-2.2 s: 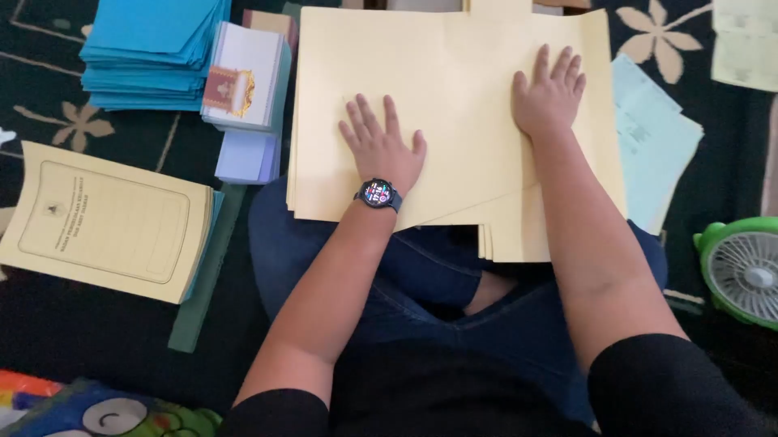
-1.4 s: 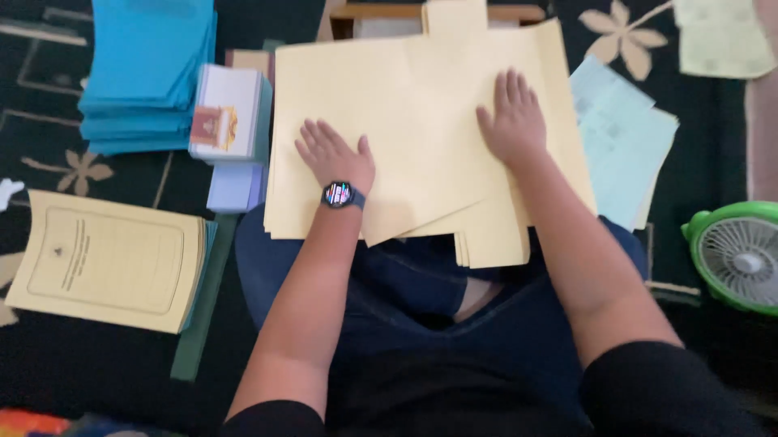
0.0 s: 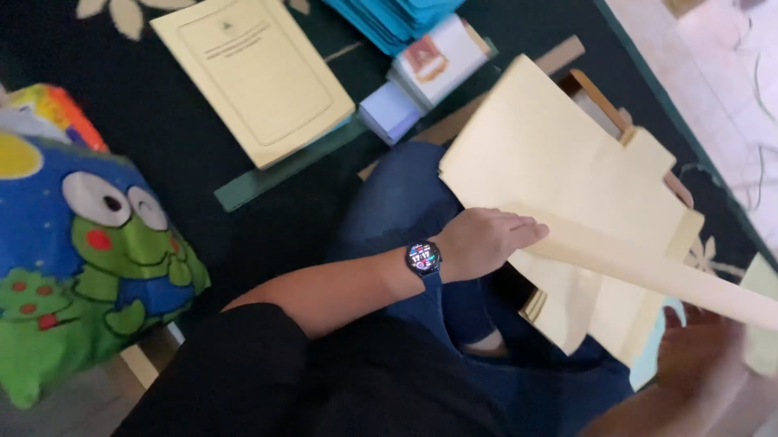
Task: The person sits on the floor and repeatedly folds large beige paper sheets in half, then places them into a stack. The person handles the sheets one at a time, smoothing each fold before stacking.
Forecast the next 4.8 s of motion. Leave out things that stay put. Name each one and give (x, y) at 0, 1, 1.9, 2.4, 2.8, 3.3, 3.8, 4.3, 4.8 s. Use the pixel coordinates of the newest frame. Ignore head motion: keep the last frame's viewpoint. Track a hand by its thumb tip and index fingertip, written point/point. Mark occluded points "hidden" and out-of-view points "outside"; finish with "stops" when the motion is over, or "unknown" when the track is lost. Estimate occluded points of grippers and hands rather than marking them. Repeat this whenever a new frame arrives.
beige paper folder: (644, 269) (281, 65) (279, 83) (275, 80) (265, 65) (272, 76) stops
beige paper folder: (559, 176) (559, 176) (559, 176) (559, 176) (559, 176) (559, 176) (552, 209) (540, 216) (541, 209)
left hand: (517, 235)/(547, 228) (249, 149)/(212, 126) (283, 161)/(242, 130) (280, 159)/(239, 128) (281, 162)/(261, 133) (263, 159)/(239, 133) (546, 314)/(599, 288) (544, 317)/(581, 283) (579, 293)/(602, 265)
right hand: (716, 314)/(721, 284) (351, 70)/(347, 67) (344, 95)/(347, 87) (328, 113)/(339, 64) (333, 107)/(345, 69) (474, 203)/(483, 174) (557, 344)/(601, 314) (577, 335)/(592, 320) (598, 316)/(620, 303)

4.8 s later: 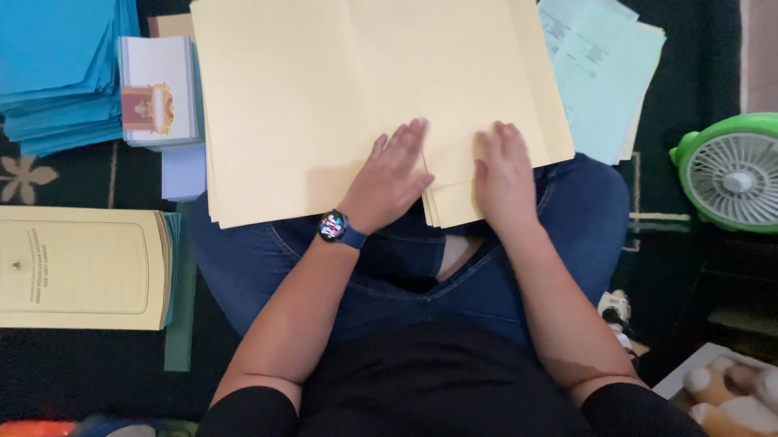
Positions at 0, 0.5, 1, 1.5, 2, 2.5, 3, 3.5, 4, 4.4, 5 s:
beige paper folder: (383, 95) (384, 94) (381, 82) (376, 84) (386, 83) (380, 80) (337, 88) (330, 82) (330, 78) (324, 83) (325, 83)
left hand: (432, 176)/(427, 127) (414, 172)/(435, 147) (409, 168)/(429, 141) (405, 172)/(426, 145) (448, 188)/(451, 156) (441, 176)/(441, 166) (409, 206)/(405, 189) (444, 195)/(444, 152) (451, 205)/(454, 166) (440, 192)/(453, 162) (438, 195)/(453, 167)
right hand: (481, 163)/(484, 133) (454, 137)/(488, 100) (424, 135)/(447, 90) (446, 123)/(482, 77) (482, 114)/(524, 78) (539, 131)/(585, 100) (476, 168)/(508, 105) (462, 161)/(454, 129) (443, 121)/(451, 85) (430, 44)/(438, 8) (436, 84)/(443, 45)

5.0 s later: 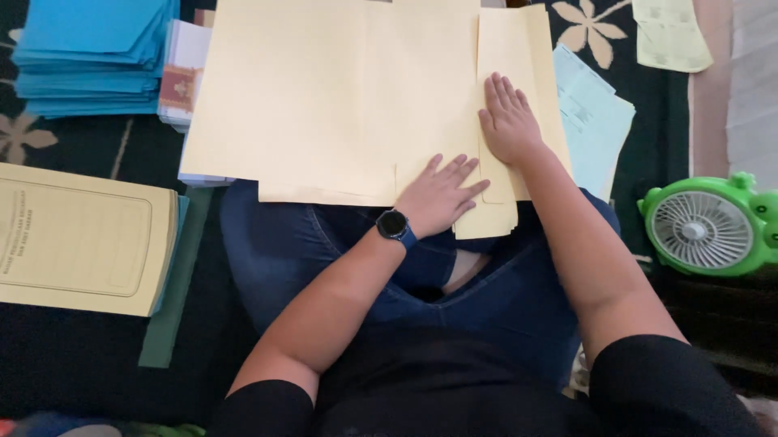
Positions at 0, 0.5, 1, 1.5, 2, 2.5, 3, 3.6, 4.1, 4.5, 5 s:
beige paper folder: (355, 97) (351, 91) (368, 93) (440, 101) (413, 81) (292, 10) (386, 40) (498, 76) (459, 85) (436, 104) (425, 109)
left hand: (476, 202)/(489, 180) (474, 199)/(487, 177) (472, 186)/(489, 170) (502, 189)/(522, 186) (312, 154)/(297, 147) (152, 57)/(114, 52) unknown
right hand: (482, 108)/(488, 78) (480, 43)/(486, 15) (550, 101)/(526, 92) (581, 114)/(592, 88) (519, 121)/(548, 76) (483, 141)/(477, 114) (499, 128)/(487, 107) (629, 109)/(613, 72) (605, 97)/(603, 85) (531, 112)/(544, 88) (458, 125)/(474, 97)

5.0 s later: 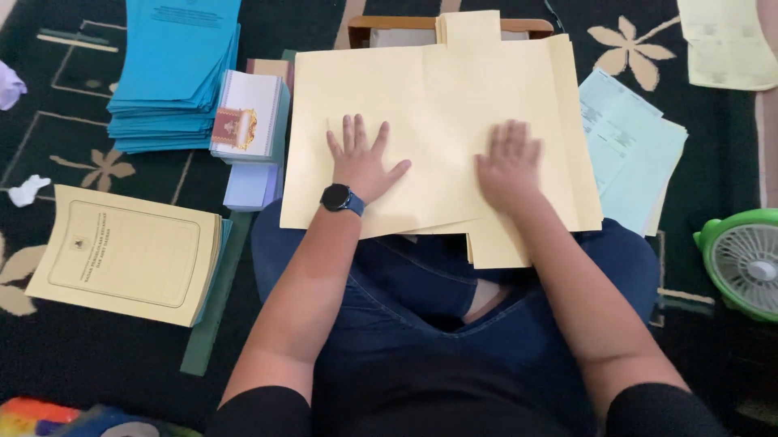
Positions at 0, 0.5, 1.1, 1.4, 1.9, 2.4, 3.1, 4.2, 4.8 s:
beige paper folder: (440, 143) (433, 144) (438, 143) (437, 144) (431, 146) (443, 157) (439, 149) (385, 105) (348, 116)
left hand: (409, 163)/(387, 126) (384, 146)/(363, 119) (380, 145)/(361, 121) (381, 146)/(361, 120) (379, 145)/(361, 120) (421, 240)/(401, 185) (404, 233)/(394, 203) (343, 241)/(349, 235) (209, 280)/(215, 264)
right hand: (474, 158)/(491, 130) (472, 110)/(491, 86) (442, 125)/(462, 97) (484, 128)/(515, 102) (440, 125)/(454, 96) (499, 153)/(523, 125) (470, 120)/(492, 93) (482, 224)/(482, 204) (453, 195)/(467, 169)

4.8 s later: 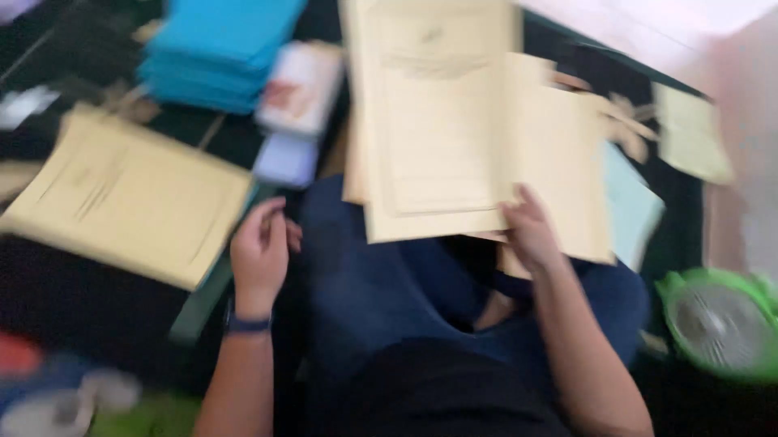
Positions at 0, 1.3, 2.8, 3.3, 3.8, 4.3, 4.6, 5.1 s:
beige paper folder: (435, 109) (159, 172) stops
beige paper folder: (553, 170) (553, 170) (553, 170) (553, 170) (456, 162) (449, 159) (447, 147) (449, 140)
left hand: (279, 216)/(285, 203) (212, 246)/(161, 242) (216, 244)/(176, 238) (204, 250)/(180, 241) (538, 235)/(542, 222) (541, 231)/(528, 230) (533, 216)/(529, 207) (514, 218)/(514, 206)
right hand: (502, 208)/(515, 190) (224, 148)/(210, 140) (252, 164)/(237, 147) (443, 181)/(442, 154) (541, 288)/(563, 250) (573, 244)/(586, 240) (563, 239)/(578, 225) (534, 240)/(554, 221)

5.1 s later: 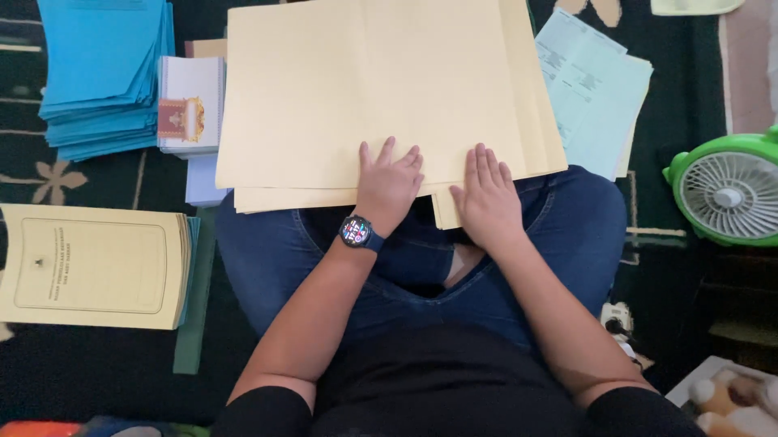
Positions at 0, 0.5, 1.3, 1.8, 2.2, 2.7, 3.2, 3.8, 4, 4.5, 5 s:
beige paper folder: (377, 92) (373, 92) (363, 97) (339, 95) (340, 95) (341, 98) (340, 95) (404, 115) (448, 140) (407, 102) (422, 119)
left hand: (421, 172)/(421, 157) (423, 185)/(420, 157) (416, 185)/(413, 180) (447, 194)/(444, 164) (454, 199)/(459, 178) (452, 204)/(460, 175) (454, 197)/(459, 171) (452, 237)/(480, 229) (424, 241)/(452, 234) (292, 96)/(289, 94) (356, 125)/(320, 96)
right hand: (450, 187)/(468, 154) (425, 190)/(454, 154) (526, 168)/(536, 140) (456, 188)/(459, 166) (462, 138)/(467, 106) (452, 107)/(464, 75) (449, 67)/(464, 37) (562, 127)/(566, 106) (573, 123)/(571, 114) (513, 74)/(524, 44) (470, 88)/(478, 65)

